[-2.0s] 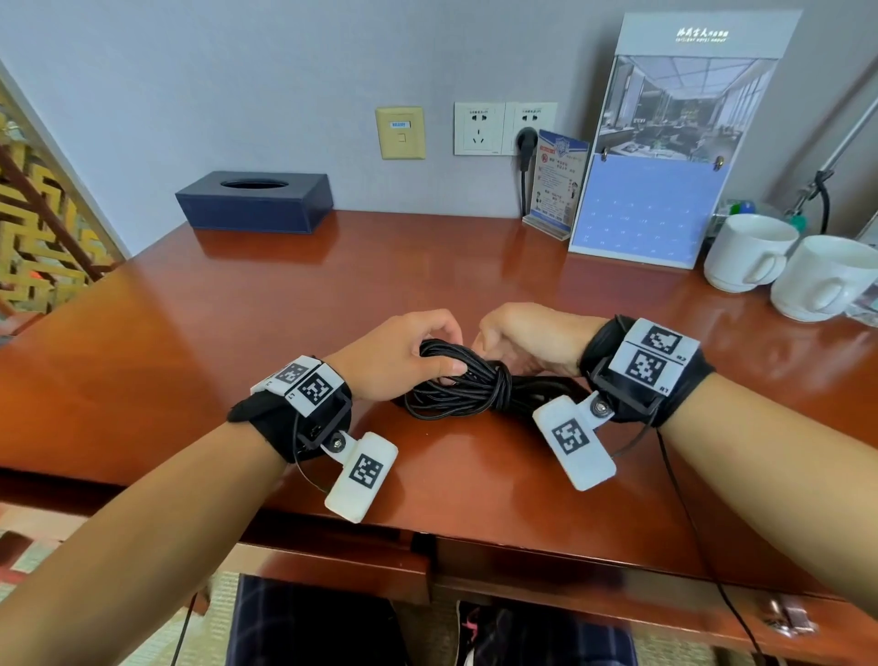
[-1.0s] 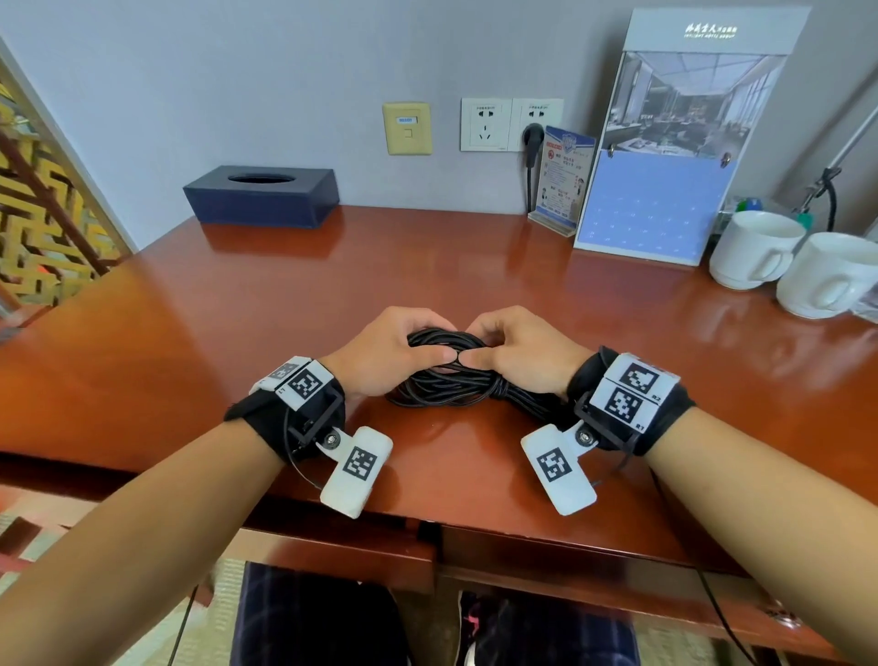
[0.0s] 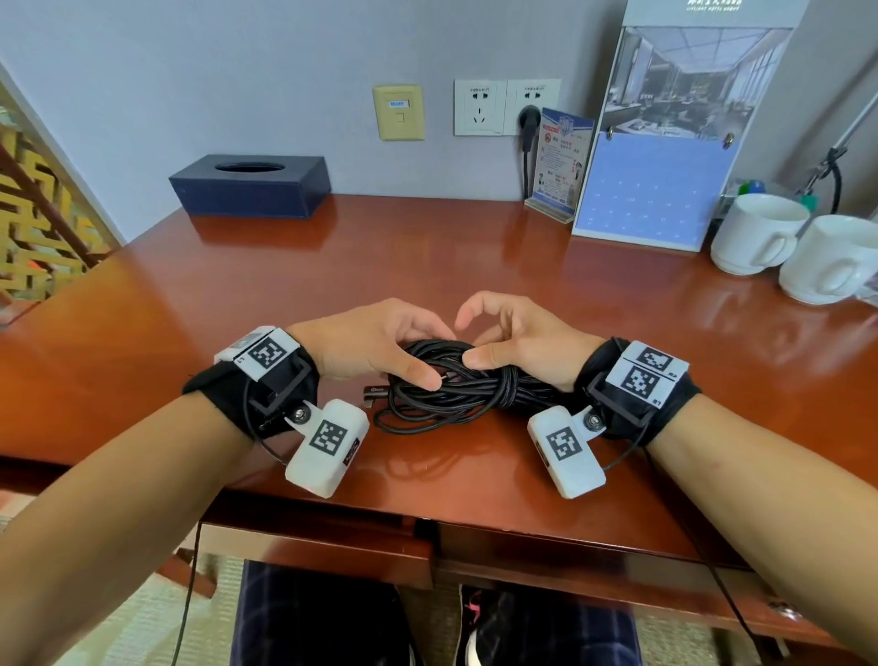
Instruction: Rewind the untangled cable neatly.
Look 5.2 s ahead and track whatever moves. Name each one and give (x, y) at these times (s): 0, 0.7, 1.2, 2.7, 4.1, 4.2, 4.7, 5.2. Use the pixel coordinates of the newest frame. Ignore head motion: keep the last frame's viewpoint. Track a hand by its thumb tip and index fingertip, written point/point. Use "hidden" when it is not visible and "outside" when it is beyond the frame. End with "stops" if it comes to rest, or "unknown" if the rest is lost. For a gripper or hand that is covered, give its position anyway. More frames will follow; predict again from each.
coiled black cable: (497, 386) (491, 357) (483, 346) (471, 303) (460, 311) (460, 307) (459, 335) (455, 289)
left hand: (440, 382)/(460, 354) (432, 360)/(449, 313) (428, 319)/(439, 306) (443, 280)/(438, 289) (417, 236)/(434, 233) (416, 233)/(429, 208) (432, 244)/(412, 260) (393, 237)/(390, 229)
right hand: (464, 357)/(457, 331) (466, 326)/(473, 301) (468, 314)/(490, 290) (441, 327)/(460, 316) (442, 310)/(454, 339) (440, 311)/(452, 339) (445, 310)/(441, 337) (471, 327)/(474, 301)

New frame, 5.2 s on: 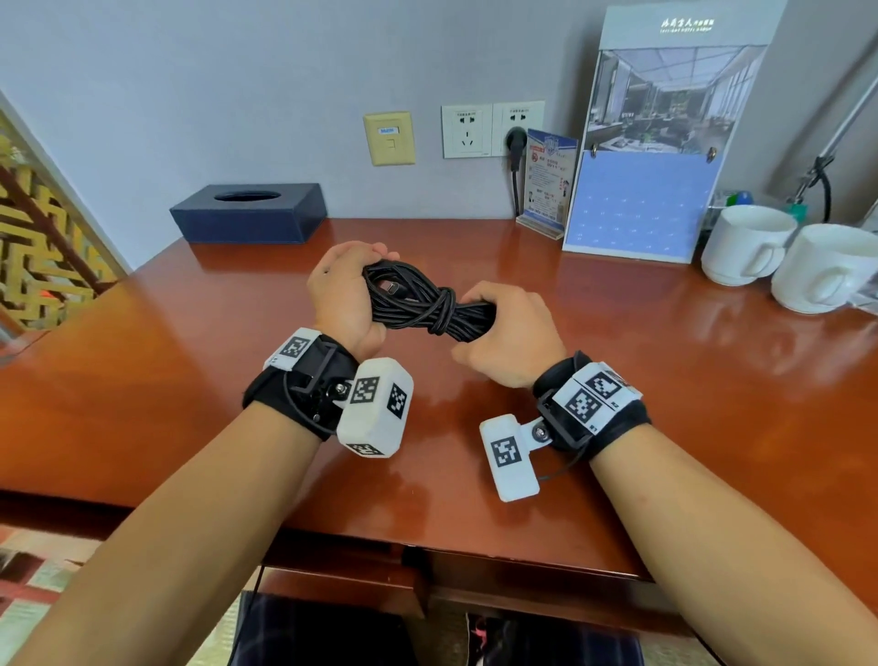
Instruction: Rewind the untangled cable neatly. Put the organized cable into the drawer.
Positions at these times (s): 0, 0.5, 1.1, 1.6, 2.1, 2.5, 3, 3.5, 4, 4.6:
coiled black cable: (439, 310) (453, 312) (456, 321) (392, 334) (227, 433) (207, 472) (142, 495) (37, 571) outside (8, 579)
red-brown wooden drawer: (288, 584) (288, 584) (288, 584) (288, 584) (288, 584) (288, 584) (141, 618) outside outside outside
left hand: (377, 262)/(374, 255) (396, 251)/(389, 248) (398, 261)/(377, 275) (300, 250)/(316, 270) (116, 371)/(137, 399) (119, 477)/(91, 481) (155, 529)/(158, 534) (80, 629)/outside outside outside
right hand: (456, 348)/(458, 322) (466, 352)/(475, 339) (466, 362)/(468, 340) (394, 363)/(390, 335) (221, 468)/(255, 445) (211, 496)/(229, 460) (142, 523)/(184, 493) (42, 604)/(92, 561) outside/(20, 590) (24, 607)/(33, 541)

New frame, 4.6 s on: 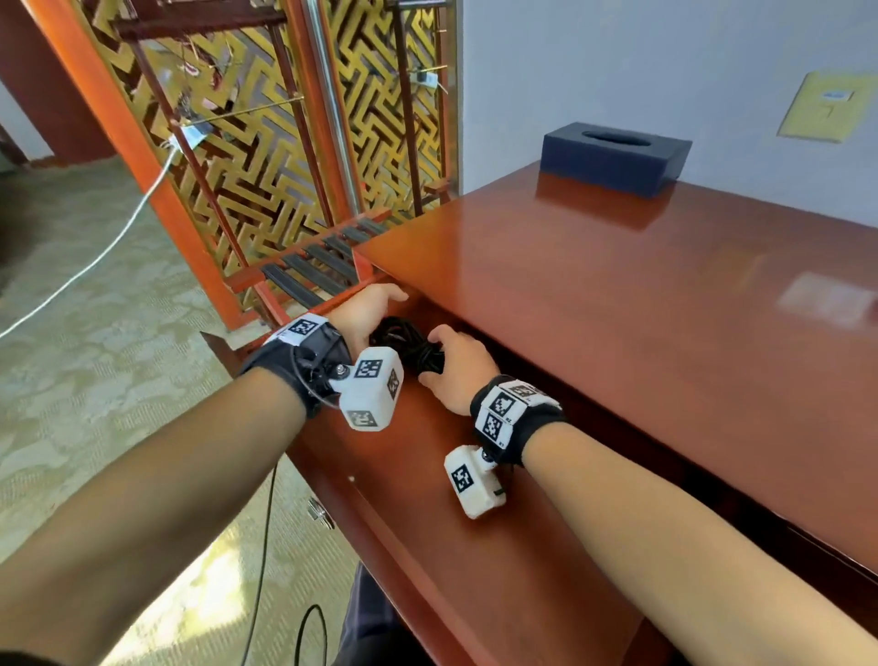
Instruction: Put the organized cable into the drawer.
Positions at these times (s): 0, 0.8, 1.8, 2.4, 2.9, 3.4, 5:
coiled black cable: (417, 353) (421, 332) hidden hidden hidden hidden hidden
red-brown wooden drawer: (351, 519) (351, 519) (351, 519) (351, 519) (351, 519) (413, 483) (501, 393)
left hand: (408, 299)/(406, 308) (408, 298)/(407, 307) (395, 248)/(421, 262) (412, 260)/(418, 270) (313, 237)/(325, 236) (346, 289)/(338, 287) (381, 225)/(358, 253)
right hand: (419, 375)/(429, 338) (422, 389)/(432, 384) (413, 363)/(431, 330) (404, 357)/(427, 335) (343, 486)/(352, 397) (400, 479)/(400, 353) (523, 363)/(525, 342)

